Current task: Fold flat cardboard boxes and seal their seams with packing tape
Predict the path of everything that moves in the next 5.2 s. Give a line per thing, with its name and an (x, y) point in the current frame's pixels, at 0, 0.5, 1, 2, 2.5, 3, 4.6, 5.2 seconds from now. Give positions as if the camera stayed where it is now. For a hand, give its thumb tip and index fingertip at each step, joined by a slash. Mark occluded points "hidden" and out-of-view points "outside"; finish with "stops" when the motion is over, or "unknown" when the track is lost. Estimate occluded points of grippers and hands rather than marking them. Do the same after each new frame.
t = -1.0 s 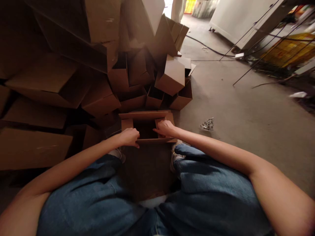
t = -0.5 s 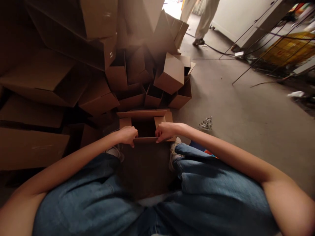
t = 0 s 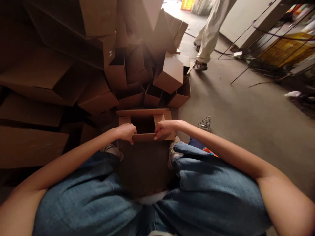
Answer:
left hand: (132, 144)/(134, 138) (133, 143)/(133, 137) (138, 134)/(132, 131) unknown
right hand: (154, 140)/(160, 138) (154, 139)/(158, 137) (151, 137)/(160, 134) (150, 136)/(140, 110) (150, 139)/(139, 116) (150, 138)/(140, 115) (141, 125)/(140, 125) (135, 130)/(135, 130)

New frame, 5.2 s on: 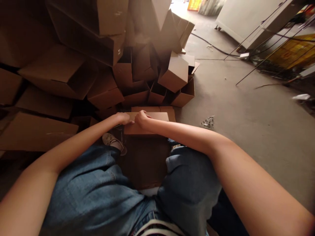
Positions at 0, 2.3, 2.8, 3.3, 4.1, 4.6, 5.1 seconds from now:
left hand: (135, 123)/(127, 124) (133, 117)/(126, 120) (135, 120)/(128, 126) (136, 120)/(128, 127) (153, 116)/(146, 108) (154, 118)/(148, 110) (155, 119)/(150, 111)

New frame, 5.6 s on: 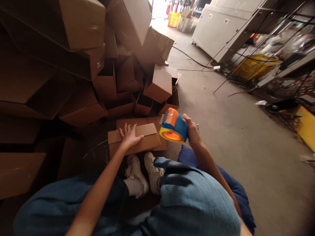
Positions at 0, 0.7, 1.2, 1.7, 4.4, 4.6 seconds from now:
orange and blue tape dispenser: (174, 127) (144, 135) (145, 132) (140, 133) (124, 143) (126, 144)
left hand: (142, 136)/(135, 125) (134, 132)/(134, 123) (121, 145)/(107, 139) (122, 145)/(108, 138) unknown
right hand: (183, 115)/(178, 124) (148, 122)/(155, 129) (149, 121)/(156, 127) (143, 121)/(150, 127) (126, 127)/(132, 133) (127, 126)/(134, 132)

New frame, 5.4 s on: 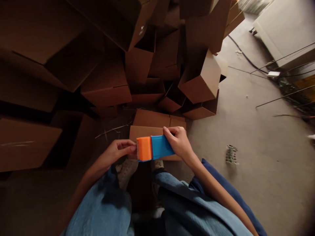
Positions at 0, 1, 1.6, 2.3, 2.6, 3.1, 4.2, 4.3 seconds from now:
orange and blue tape dispenser: (155, 147) (151, 148) (168, 146) (174, 141) (182, 139) (186, 137) (177, 142) (178, 143)
left hand: (138, 148)/(135, 151) (135, 142)/(127, 148) (95, 136)/(85, 146) (119, 138)/(103, 134) (126, 140)/(109, 133) (137, 145)/(121, 137) (138, 143)/(125, 133) (138, 144)/(124, 133)
right hand: (163, 127)/(174, 138) (162, 129)/(175, 145) (177, 127)/(188, 143) (184, 124)/(191, 142) (191, 124)/(196, 141) (196, 124)/(201, 141) (188, 127)/(194, 141) (189, 127)/(195, 141)

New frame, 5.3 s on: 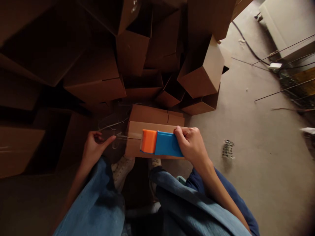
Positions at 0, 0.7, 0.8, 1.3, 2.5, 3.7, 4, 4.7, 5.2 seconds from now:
left hand: (113, 136)/(101, 135) (119, 135)/(106, 133) (120, 135)/(107, 133) (120, 135)/(108, 132) (124, 135)/(115, 133) (121, 133)/(114, 130) (104, 131)/(116, 132) (121, 133)/(130, 134) (126, 132)/(132, 137)

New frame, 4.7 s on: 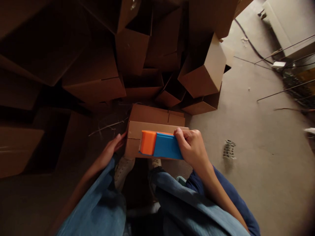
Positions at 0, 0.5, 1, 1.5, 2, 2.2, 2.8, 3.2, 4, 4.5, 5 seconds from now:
orange and blue tape dispenser: (161, 144) (160, 145) (160, 145) (159, 146) (161, 145) (163, 145) (270, 158) (253, 152) (231, 145) (206, 144) (193, 144)
left hand: (120, 133)/(130, 134) (126, 132)/(132, 137) (120, 117)/(121, 115) (130, 115)/(134, 116) (133, 114)/(137, 122) (132, 114)/(137, 122) (131, 113)/(136, 122) (130, 114)/(136, 122) (130, 114)/(135, 122) (130, 115)/(135, 122) (133, 116)/(135, 121)
right hand: (176, 128)/(185, 145) (176, 128)/(186, 145) (176, 129)/(186, 146) (174, 130)/(185, 148) (169, 131)/(173, 146) (172, 130)/(178, 146) (284, 150)/(285, 159) unknown

